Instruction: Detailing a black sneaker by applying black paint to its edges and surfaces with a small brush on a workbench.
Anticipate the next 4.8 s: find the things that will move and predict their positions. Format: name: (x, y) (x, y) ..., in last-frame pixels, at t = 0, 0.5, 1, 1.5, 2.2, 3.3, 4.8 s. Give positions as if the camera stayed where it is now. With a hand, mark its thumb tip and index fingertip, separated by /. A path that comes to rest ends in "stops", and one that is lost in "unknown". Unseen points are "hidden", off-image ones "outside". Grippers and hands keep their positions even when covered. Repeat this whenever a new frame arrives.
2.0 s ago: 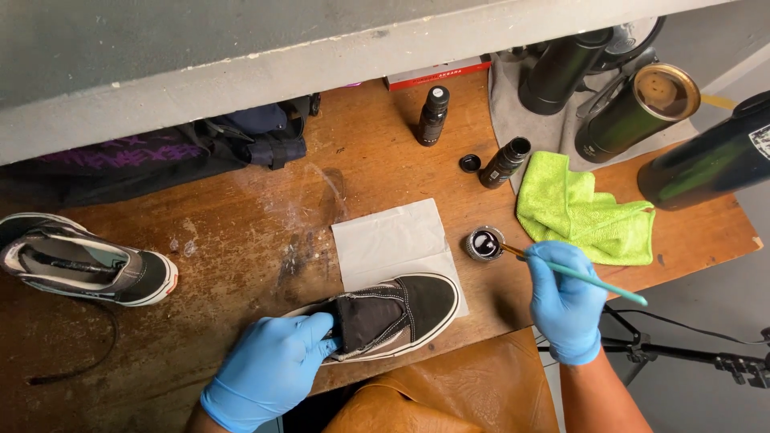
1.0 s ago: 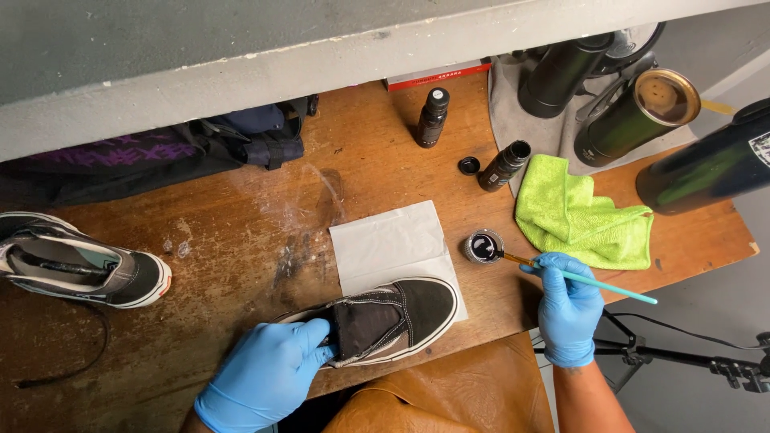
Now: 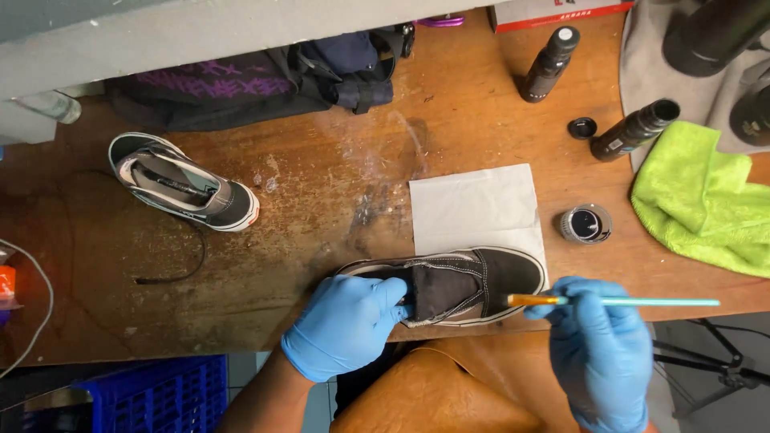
teal-handled paintbrush: (609, 301) (568, 305) (575, 310) (567, 332) (561, 337) (546, 343) (512, 368)
left hand: (400, 305)/(383, 310) (404, 319)/(395, 317) (405, 329)/(398, 319) (427, 328)/(403, 294) (422, 330)/(405, 296) (414, 329)/(399, 301) (412, 360)/(418, 312)
right hand: (590, 299)/(574, 291) (518, 296)/(517, 294) (518, 302)/(518, 305) (520, 319)/(521, 316) (514, 320)/(515, 320) (499, 323)/(500, 327) (484, 354)/(470, 342)

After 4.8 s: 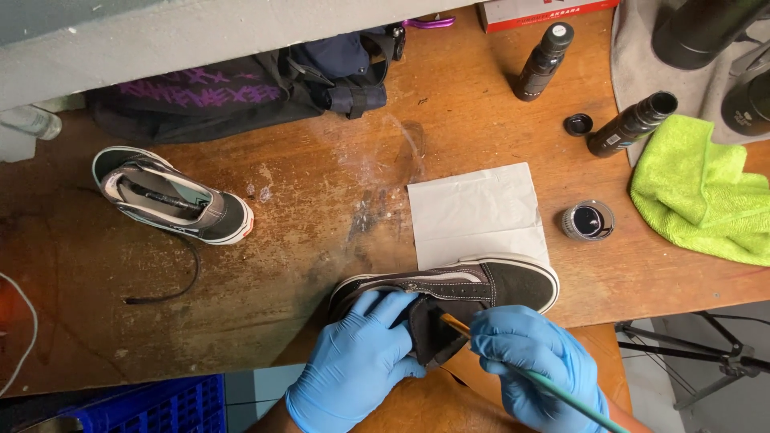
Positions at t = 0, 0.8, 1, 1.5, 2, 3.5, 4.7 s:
teal-handled paintbrush: (529, 375) (508, 379) (501, 378) (746, 245) (724, 243) (567, 340) (541, 301)
left hand: (421, 371)/(425, 321) (421, 374)/(424, 323) (422, 371)/(424, 323) (421, 359)/(413, 314) (422, 355)/(425, 299) (424, 353)/(425, 297) (425, 362)/(426, 303)
right hand: (499, 363)/(484, 351) (492, 369)/(476, 358) (490, 378)/(474, 364) (694, 226)/(685, 232) (673, 221)/(666, 228) (512, 331)/(516, 328) (483, 302)/(477, 299)

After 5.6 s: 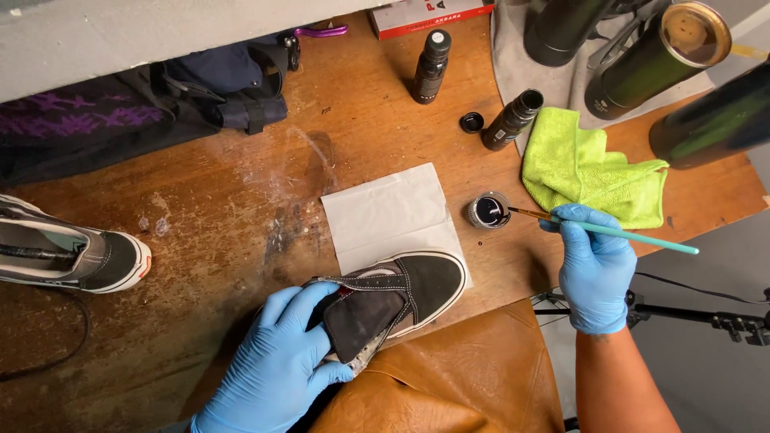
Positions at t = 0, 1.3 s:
teal-handled paintbrush: (602, 230) (467, 312)
right hand: (571, 220)/(566, 214) (441, 308)/(433, 316)

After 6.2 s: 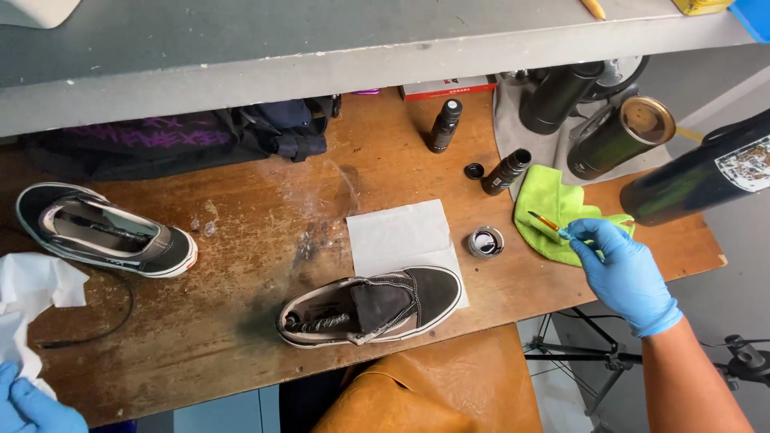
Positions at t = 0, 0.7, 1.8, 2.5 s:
teal-handled paintbrush: (565, 235) (516, 227) (421, 199) (425, 234)
white tissue sheet: (29, 367) (118, 326) (150, 321) (147, 321)
loosely wrapped white tissue roll: (31, 292) (23, 310) stops
left hand: (18, 378)/(12, 366) (102, 341)/(101, 326) (136, 331)/(143, 313) (133, 332)/(135, 316)
right hand: (572, 245)/(573, 232) (524, 233)/(520, 223) (432, 194)/(413, 197) (437, 230)/(416, 236)

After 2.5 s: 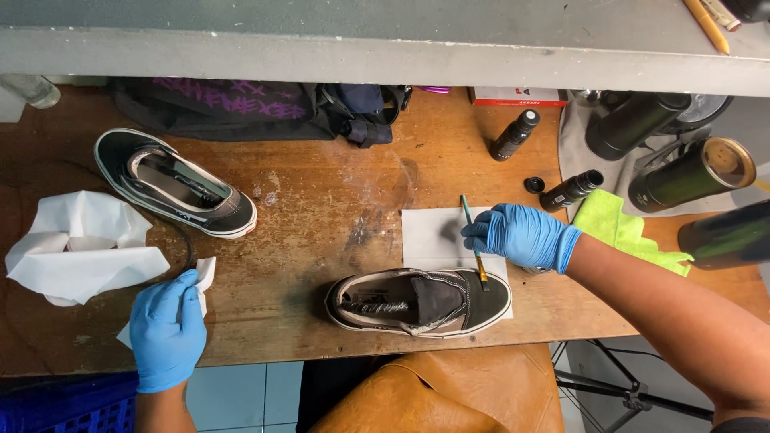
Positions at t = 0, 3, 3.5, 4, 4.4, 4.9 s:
white tissue sheet: (202, 280) (551, 287) (533, 281) (528, 293) (581, 378) (576, 383)
right hand: (489, 239)/(467, 242) (535, 300)/(534, 284) (524, 303)/(517, 292) (537, 311)/(514, 291) (600, 359)/(589, 348) (595, 397)/(588, 361)

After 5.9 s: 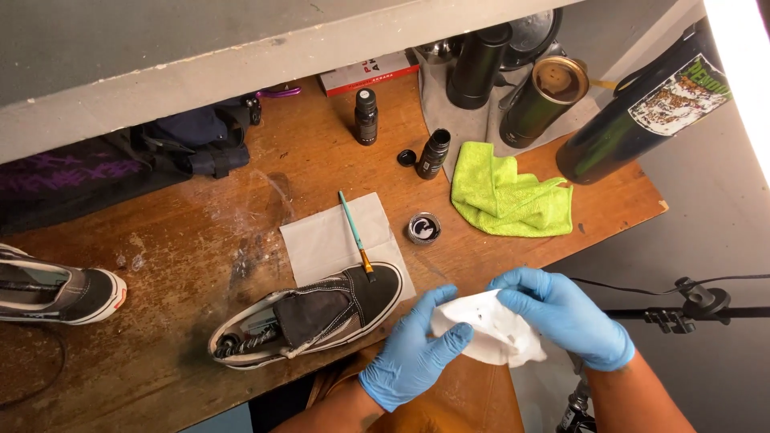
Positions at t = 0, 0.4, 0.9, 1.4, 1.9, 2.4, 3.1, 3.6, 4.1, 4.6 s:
small glass cup of black paint: (422, 229) (422, 229) (425, 227) (425, 231) (425, 231) (425, 231) (425, 231) (429, 228) (430, 221) (497, 204)
white tissue sheet: (485, 327) (476, 301) (451, 327) (435, 310) (502, 367) (516, 316) (421, 337) (431, 300) (448, 283) (465, 266)
left hand: (465, 323)/(454, 298) (448, 304)/(455, 306) (424, 321)/(434, 298) (424, 287)/(428, 281) (456, 363)/(455, 334) (462, 416)/(476, 371) (397, 338)/(381, 296) (424, 324)/(427, 307) unknown
right hand: (503, 296)/(493, 298) (447, 252)/(449, 199) (419, 251)/(414, 191) (482, 317)/(477, 310) (514, 300)/(509, 295) (576, 312)/(564, 303) (492, 269)/(483, 240) (441, 245)/(427, 197) (430, 230)/(428, 190) (501, 223)/(508, 162)

